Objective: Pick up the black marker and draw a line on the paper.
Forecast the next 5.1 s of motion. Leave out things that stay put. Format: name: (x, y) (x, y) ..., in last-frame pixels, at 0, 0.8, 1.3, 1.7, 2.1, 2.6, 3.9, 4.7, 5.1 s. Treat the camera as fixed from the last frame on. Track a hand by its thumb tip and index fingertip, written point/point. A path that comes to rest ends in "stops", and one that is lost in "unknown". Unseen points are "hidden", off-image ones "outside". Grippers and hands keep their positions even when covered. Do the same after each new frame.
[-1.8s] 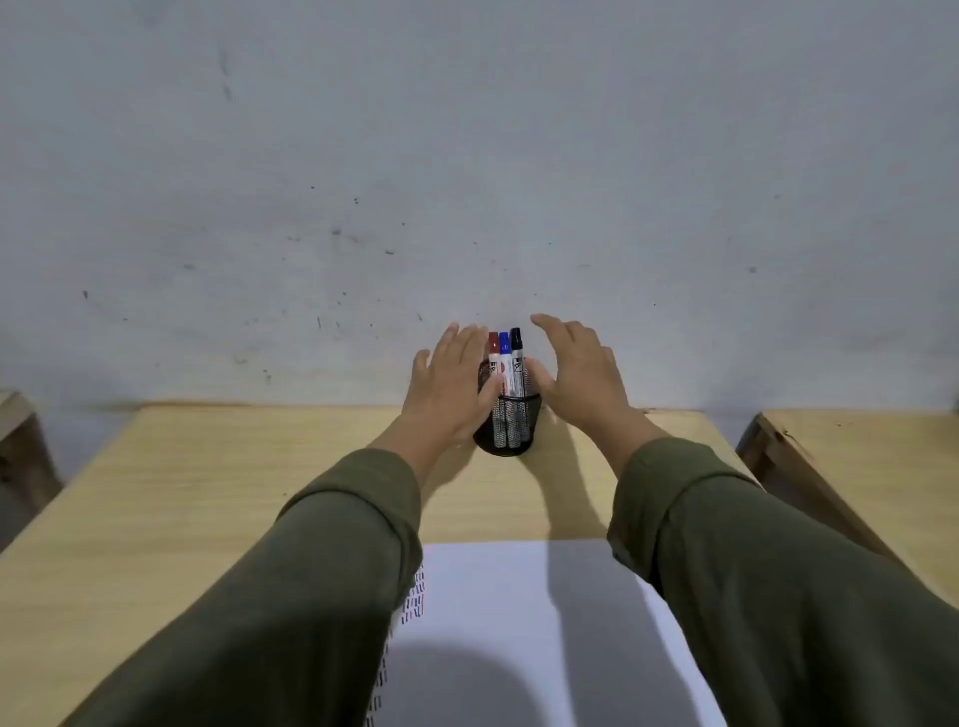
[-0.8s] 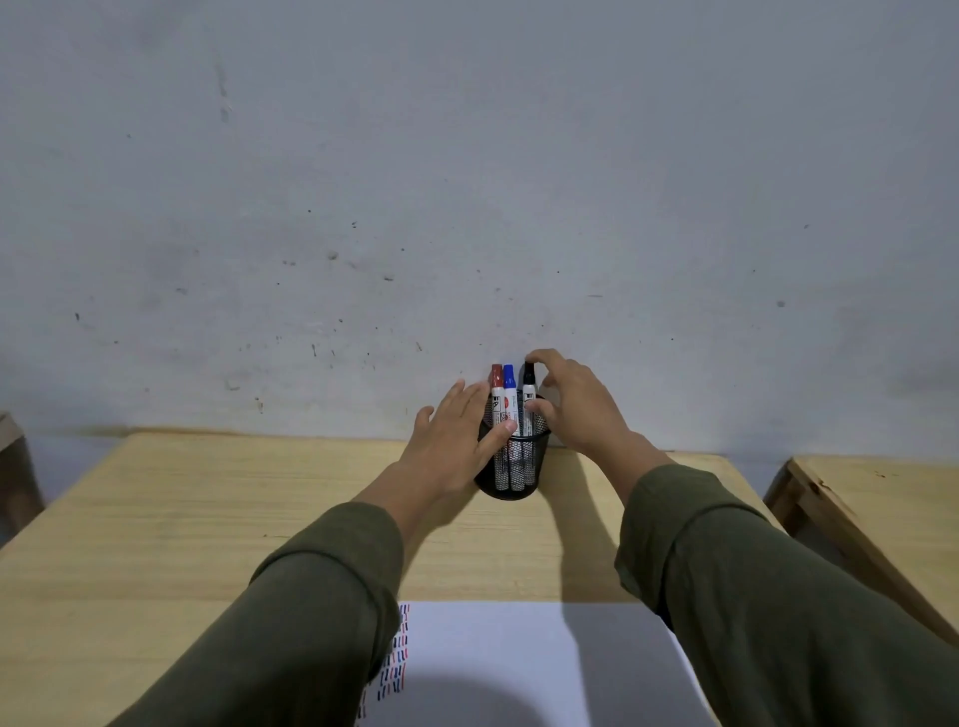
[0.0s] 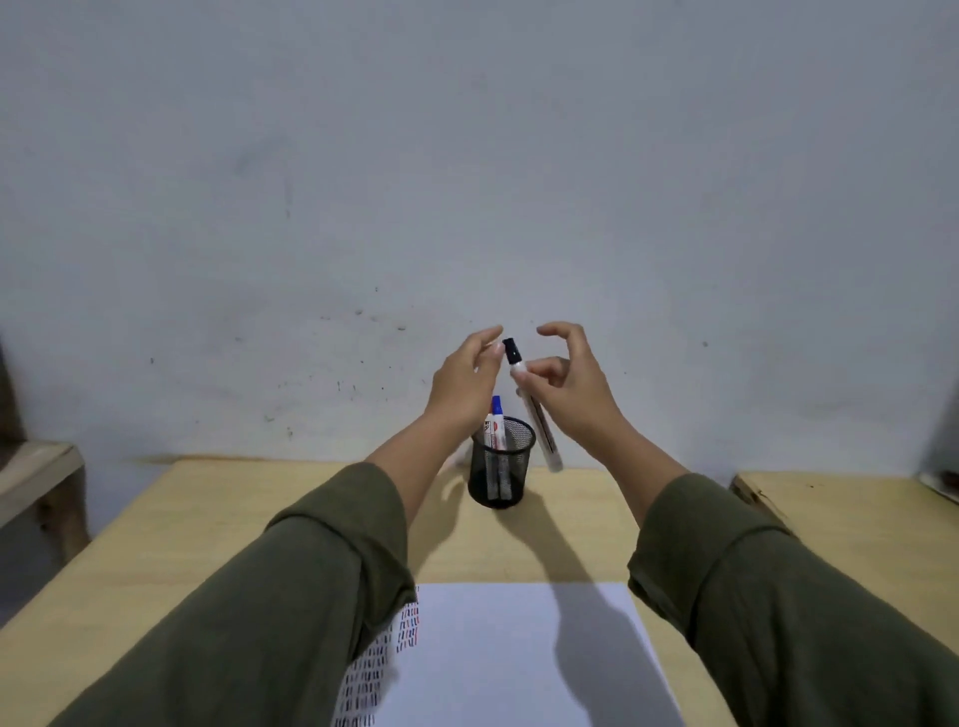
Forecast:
black marker: (533, 406) (517, 443) (533, 459) (504, 473) (471, 514) (464, 557) (460, 628) (459, 631) (460, 609)
black marker cap: (511, 351) (478, 392) (448, 428) (427, 454) (350, 486) (316, 575) (338, 576) stops
left hand: (502, 343)/(505, 329) (452, 393)/(450, 421) (438, 418)/(454, 406) (419, 432)/(436, 438) (333, 467)/(344, 482) (331, 568)/(325, 570) (361, 655)/(302, 571) (360, 655)/(301, 571) (354, 585)/(318, 540)
right hand: (516, 372)/(535, 335) (526, 437)/(517, 421) (491, 437)/(480, 427) (463, 458)/(444, 451) (426, 502)/(414, 500) (422, 541)/(413, 552) (423, 643)/(411, 648) (419, 644)/(409, 657) (409, 609)/(404, 601)

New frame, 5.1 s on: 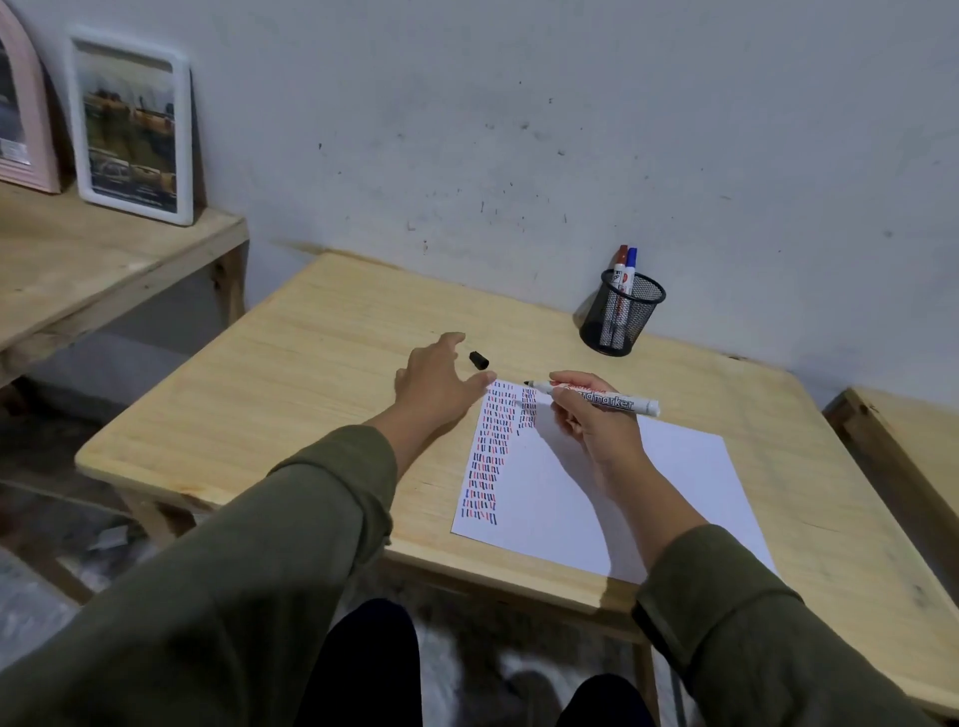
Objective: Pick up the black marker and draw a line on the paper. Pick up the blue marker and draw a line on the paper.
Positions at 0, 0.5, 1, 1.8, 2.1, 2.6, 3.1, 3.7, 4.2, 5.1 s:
black marker: (595, 397) (601, 360) (612, 320) (663, 300) (676, 312) (647, 288) (674, 267) (667, 239) (636, 284) (635, 287)
blue marker: (625, 297) (625, 297) (625, 297) (625, 297) (625, 297) (625, 297) (625, 297) (625, 297) (625, 297) (640, 282)
black marker cap: (478, 360) (485, 358) (521, 317) (578, 307) (587, 304) (561, 276) (677, 211) (685, 201) (641, 254) (640, 254)
blue marker cap: (631, 256) (631, 256) (631, 256) (631, 256) (631, 256) (631, 256) (631, 256) (631, 256) (631, 256) (652, 249)
left hand: (492, 369)/(460, 331) (491, 358)/(493, 358) (529, 329)/(526, 306) (573, 308)/(583, 297) (587, 304)/(596, 295) (563, 285)/(576, 268) (657, 218)/(655, 189) (614, 272)/(599, 250) (617, 275)/(610, 262) (619, 271)/(607, 257)
right hand: (547, 389)/(547, 380) (555, 358)/(555, 343) (562, 321)/(562, 311) (606, 304)/(597, 294) (619, 303)/(604, 296) (712, 270)/(663, 279) (657, 296)/(699, 213) (649, 261)/(690, 181) (625, 287)/(635, 242) (640, 267)/(662, 230)

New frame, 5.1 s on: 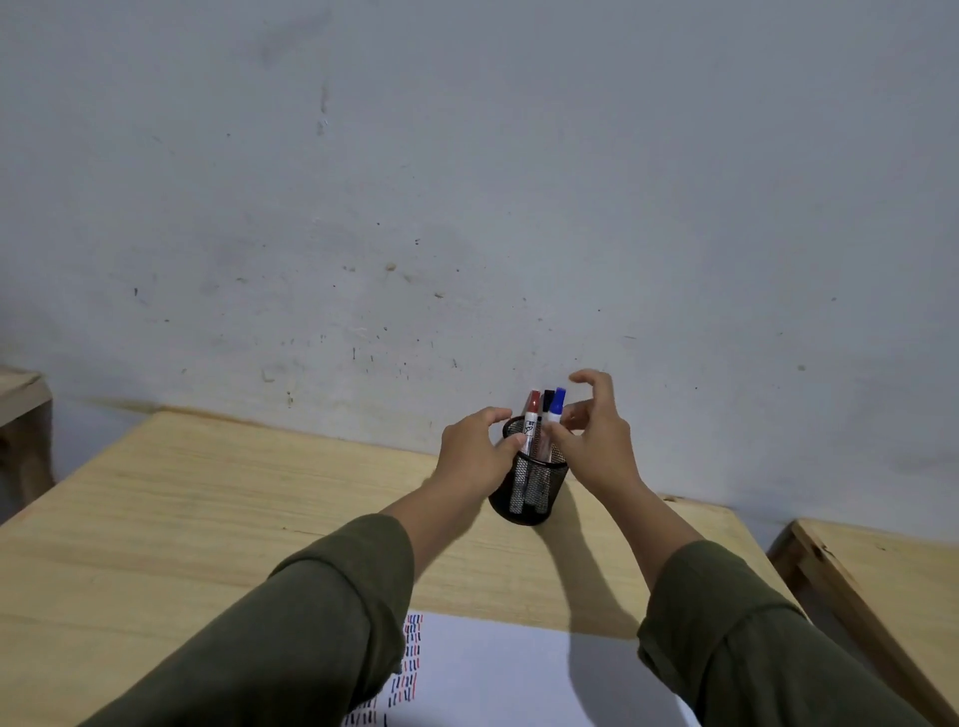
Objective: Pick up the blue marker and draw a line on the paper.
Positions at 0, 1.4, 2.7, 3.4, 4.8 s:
blue marker: (547, 445) (617, 693) outside outside outside
blue marker cap: (557, 400) (462, 533) (312, 656) (316, 667) (332, 633)
left hand: (522, 428)/(509, 406) (479, 510)/(506, 485) (330, 654)/(323, 643) outside/(316, 624) (339, 626)/(355, 610)
right hand: (547, 421)/(566, 378) (568, 546)/(529, 554) (428, 702)/(428, 681) (446, 711)/(427, 724) (465, 686)/(435, 686)

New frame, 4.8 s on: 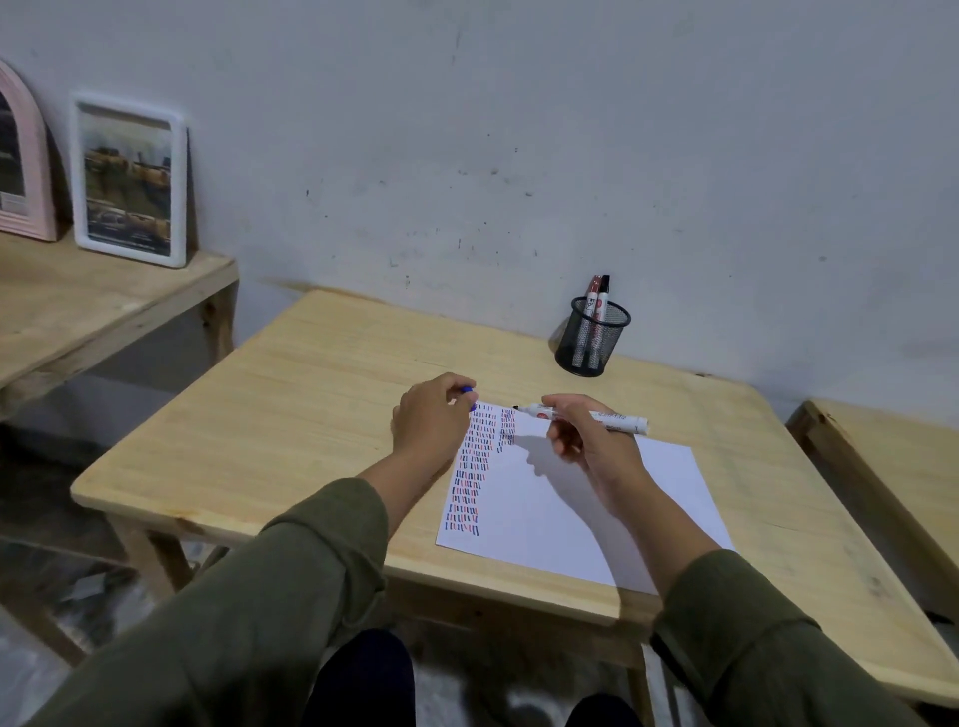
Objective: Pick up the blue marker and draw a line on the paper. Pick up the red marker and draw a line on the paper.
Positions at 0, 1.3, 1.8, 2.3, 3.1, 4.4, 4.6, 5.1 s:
blue marker: (583, 418) (654, 338) (632, 325) (660, 257) (610, 311) (608, 324) stops
red marker: (586, 319) (586, 319) (586, 319) (586, 319) (586, 319) (625, 257) (640, 276) (639, 314)
blue marker cap: (468, 394) (576, 318) (606, 272) (684, 228) (615, 285) hidden hidden (612, 285)
red marker cap: (595, 283) (595, 283) (595, 283) (595, 283) (595, 283) (629, 215) (623, 231) (605, 280)
left hand: (472, 389)/(480, 386) (572, 308)/(572, 310) (601, 271)/(598, 270) (606, 290)/(585, 275) (599, 309)/(581, 290) (602, 230)/(608, 214) (621, 225)/(623, 209) (586, 286)/(578, 304)
right hand: (556, 409)/(539, 406) (616, 322)/(598, 314) (626, 311)/(610, 303) (652, 266)/(692, 208) (607, 310)/(611, 270) (625, 232)/(649, 202) (619, 241)/(632, 221) (650, 318)/(641, 297)

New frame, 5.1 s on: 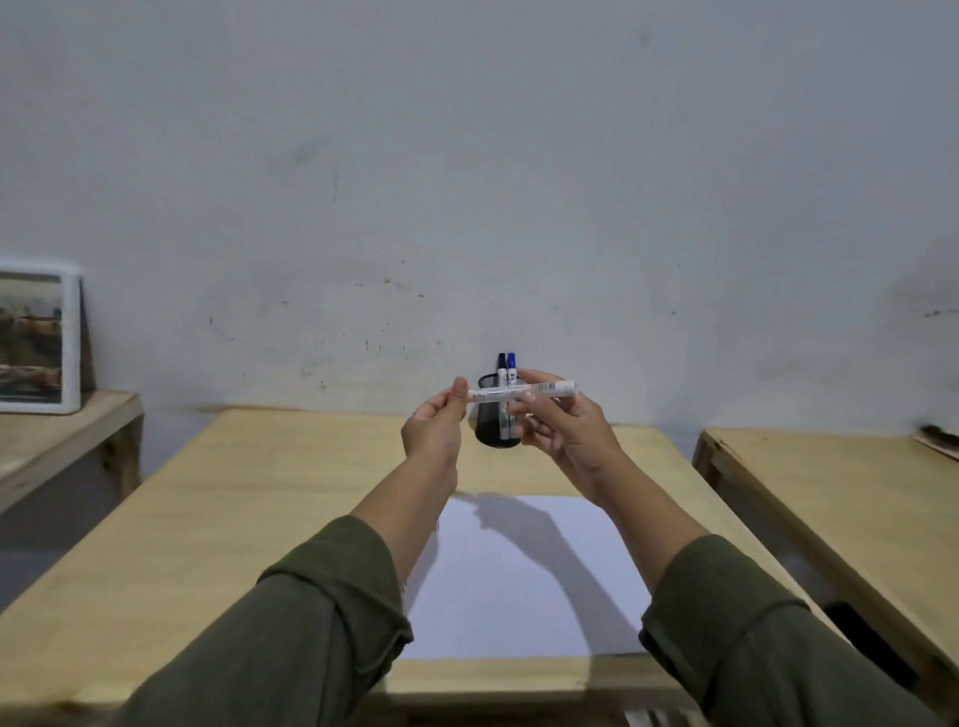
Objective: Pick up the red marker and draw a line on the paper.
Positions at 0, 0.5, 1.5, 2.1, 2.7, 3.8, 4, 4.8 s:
red marker: (512, 393) (533, 445) (479, 487) (476, 508) (483, 518) (483, 518) (485, 516) (515, 465)
red marker cap: (487, 365) (470, 426) hidden (372, 518) (371, 519) (371, 519) (370, 515) (445, 453)
left hand: (468, 374)/(468, 389) (462, 425)/(479, 405) (375, 493)/(368, 498) (386, 520)/(356, 502) (401, 551)/(346, 502) (382, 527)/(356, 490) (373, 517)/(371, 495) (438, 448)/(443, 448)
right hand: (521, 395)/(512, 377) (533, 419)/(509, 429) (460, 484)/(451, 476) (448, 505)/(440, 500) (449, 521)/(447, 525) (452, 516)/(449, 522) (451, 511)/(448, 513) (481, 457)/(474, 452)

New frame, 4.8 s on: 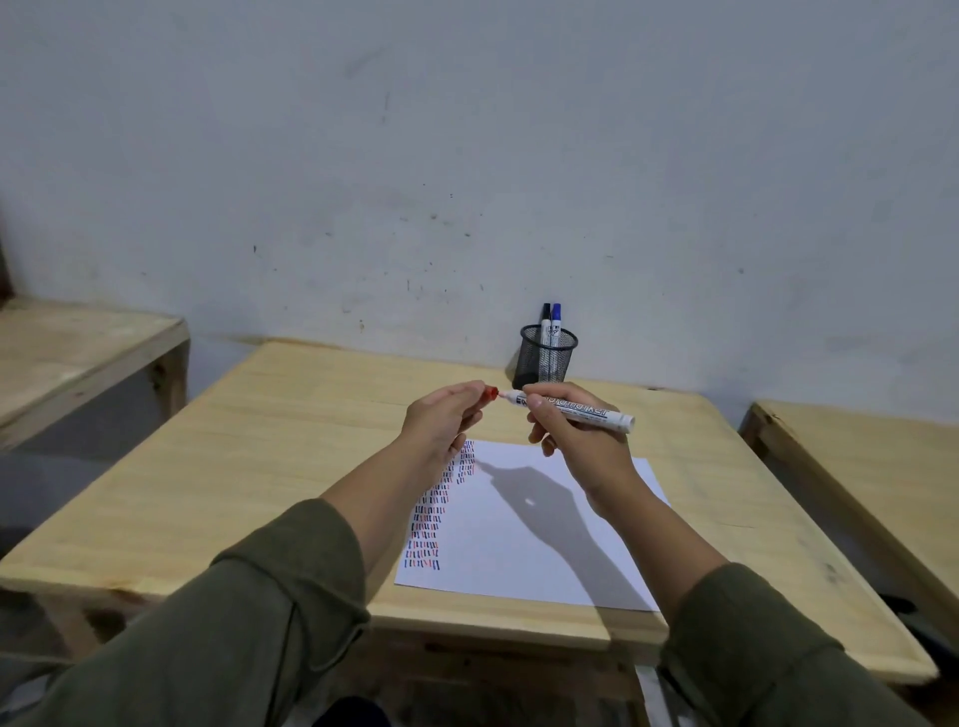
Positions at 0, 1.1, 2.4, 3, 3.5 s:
red marker: (566, 409) (567, 373) (540, 335) stops
red marker cap: (489, 394) (517, 347) (542, 305) stops
left hand: (481, 388)/(488, 389) (517, 341)/(521, 339) (534, 331)/(526, 320) (533, 334)/(525, 322) (535, 325)/(523, 316)
right hand: (529, 399)/(522, 392) (595, 343)/(546, 352) (534, 334)/(536, 294) (541, 333)/(535, 296) (542, 307)/(545, 278)

